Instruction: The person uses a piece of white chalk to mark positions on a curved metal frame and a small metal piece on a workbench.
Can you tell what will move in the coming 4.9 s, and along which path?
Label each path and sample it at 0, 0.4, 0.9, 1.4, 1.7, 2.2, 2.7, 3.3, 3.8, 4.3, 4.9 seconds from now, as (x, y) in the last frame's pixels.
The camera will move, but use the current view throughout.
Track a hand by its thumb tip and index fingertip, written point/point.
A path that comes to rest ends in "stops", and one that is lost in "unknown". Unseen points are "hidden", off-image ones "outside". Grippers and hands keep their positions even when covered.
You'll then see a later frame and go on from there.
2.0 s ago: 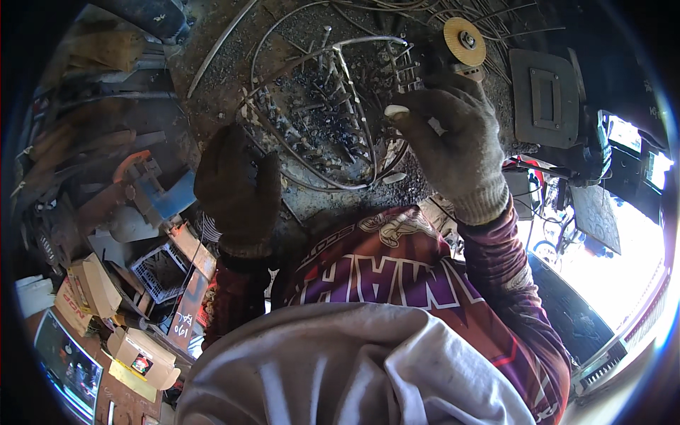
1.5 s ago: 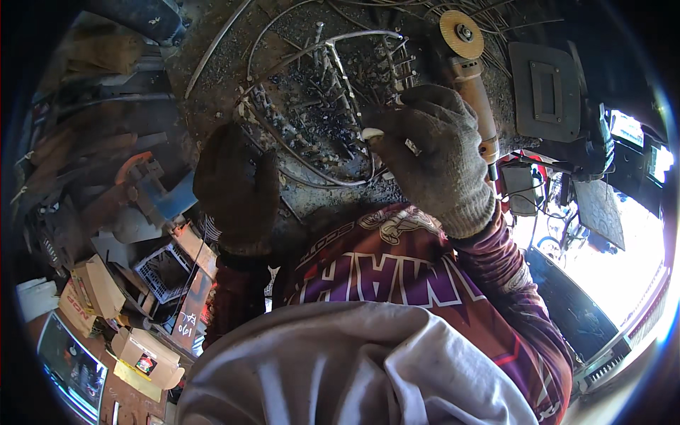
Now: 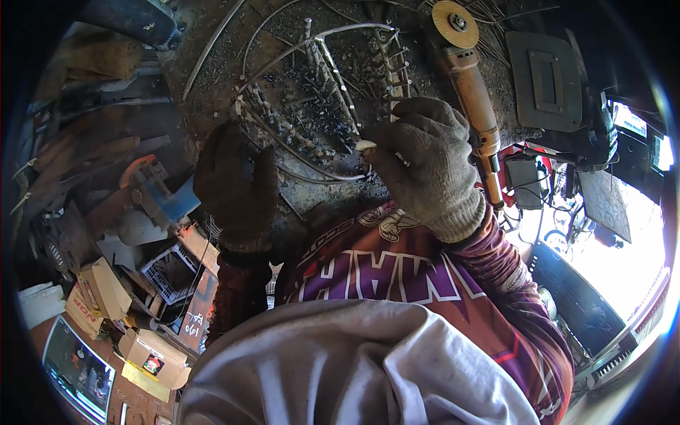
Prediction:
white chalk piece: (365, 146) (381, 140) (394, 144) (371, 158) (391, 148) (396, 144) (374, 168) (378, 166) (389, 166) (370, 172) (372, 171)
right hand: (374, 149)/(374, 134) (390, 145)/(391, 130) (400, 151)/(401, 135) (378, 162)/(376, 146) (393, 154)/(394, 140) (397, 151)/(402, 140) (381, 176)/(381, 160) (384, 173)/(386, 155) (394, 173)/(397, 156) (374, 180)/(378, 167) (375, 177)/(378, 163)

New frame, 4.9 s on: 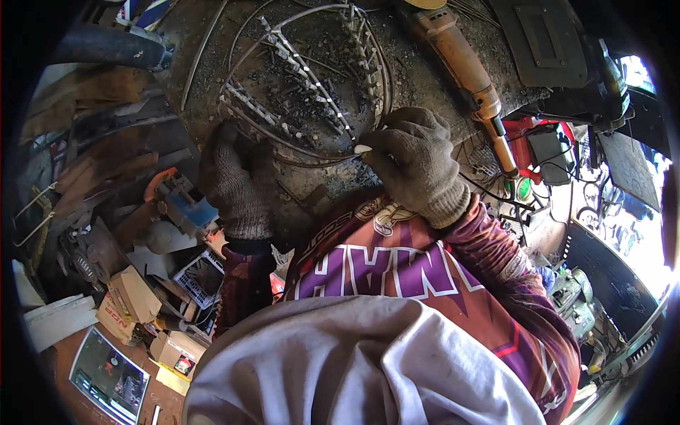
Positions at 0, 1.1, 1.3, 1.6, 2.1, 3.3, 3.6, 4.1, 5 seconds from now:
white chalk piece: (363, 149) (416, 117) (412, 114) (408, 116) (404, 118) (412, 106) (359, 151) (399, 134) (318, 120)
small flat metal piece with cross rod: (299, 201) (299, 201) (299, 201) (299, 201) (299, 201) (224, 110) (220, 106) (232, 109) (253, 110)
left hand: (259, 143)/(231, 124) (311, 203)/(269, 185) (304, 205)/(267, 179) (298, 203)/(261, 181) (279, 210)/(265, 206) (218, 110)/(226, 95) (212, 104)/(218, 92) (228, 118)/(238, 99) (245, 119)/(256, 112)
right hand: (368, 155)/(369, 140) (417, 122)/(416, 110) (414, 119)/(411, 108) (410, 121)/(408, 108) (409, 124)/(406, 109) (409, 113)/(417, 100) (367, 158)/(369, 139) (407, 140)/(416, 130) (312, 200)/(319, 191)

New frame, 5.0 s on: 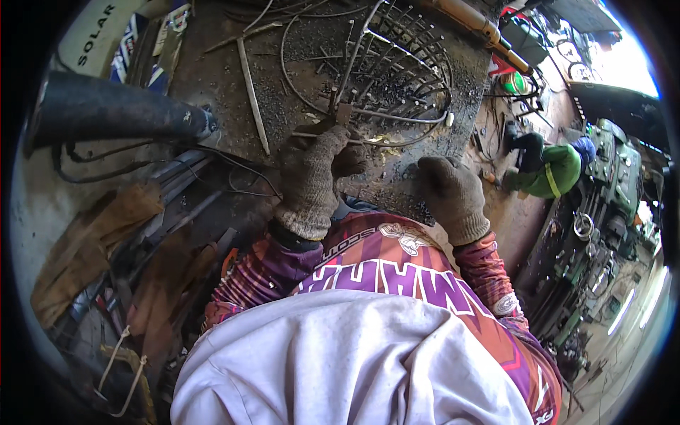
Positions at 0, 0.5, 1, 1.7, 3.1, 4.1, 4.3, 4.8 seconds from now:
white chalk piece: (404, 100) (366, 114) (357, 111) hidden (381, 119) (406, 137) (401, 135) (385, 116)
small flat metal piece with cross rod: (342, 119) (344, 118) (344, 117) (343, 117) (358, 122) (376, 129) (370, 126) (371, 126)
left hand: (336, 132)/(338, 123) (342, 131)/(352, 127) (345, 123)/(353, 116) (345, 146)/(352, 125) (353, 153)/(357, 128) (366, 168)/(369, 143) (365, 150)/(370, 135) (356, 157)/(365, 127)
right hand: (424, 171)/(423, 161) (374, 132)/(376, 121) (356, 127)/(367, 128) (360, 142)/(370, 138) (387, 135)/(390, 131) (411, 151)/(415, 143) (407, 149)/(409, 141) (387, 132)/(392, 129)

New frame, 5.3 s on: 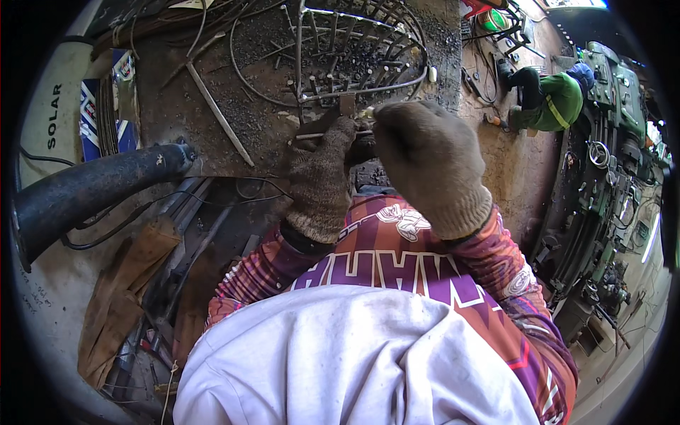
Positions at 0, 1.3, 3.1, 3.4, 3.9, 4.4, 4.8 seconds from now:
white chalk piece: hidden (373, 89) (423, 91) (409, 90) (397, 87) (409, 89) (418, 90)
small flat metal piece with cross rod: (347, 108) (360, 104) (380, 108) (377, 103) (369, 104) (374, 102) (389, 101)
left hand: (348, 146)/(350, 119) (371, 130)/(366, 101) (379, 143)/(383, 116) (378, 126)/(382, 113) (365, 148)/(369, 111) (381, 143)/(387, 108) (395, 124)/(401, 116)
right hand: (377, 130)/(383, 122) (377, 109)/(384, 106) (426, 104)/(426, 98) (420, 103)/(419, 96) (408, 104)/(408, 96) (407, 114)/(409, 107) (427, 103)/(427, 98)

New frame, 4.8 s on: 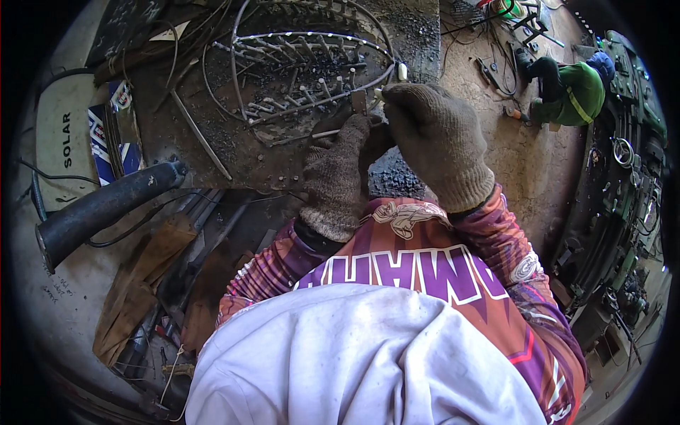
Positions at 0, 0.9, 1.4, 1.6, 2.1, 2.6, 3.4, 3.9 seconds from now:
white chalk piece: (379, 92) (361, 90) (386, 84) (381, 85) (369, 83) (377, 83) (389, 81) (377, 78)
left hand: (364, 129)/(375, 120) (360, 128)/(361, 103) (370, 127)/(370, 113) (363, 122)/(365, 111) (361, 111)/(362, 98) (359, 115)/(365, 102) (365, 113)/(381, 106) (357, 112)/(368, 106)
right hand: (390, 106)/(391, 99) (376, 109)/(371, 95) (401, 96)/(400, 87) (396, 98)/(393, 85) (386, 95)/(382, 86) (390, 105)/(385, 95) (406, 92)/(399, 82) (395, 89)/(387, 80)

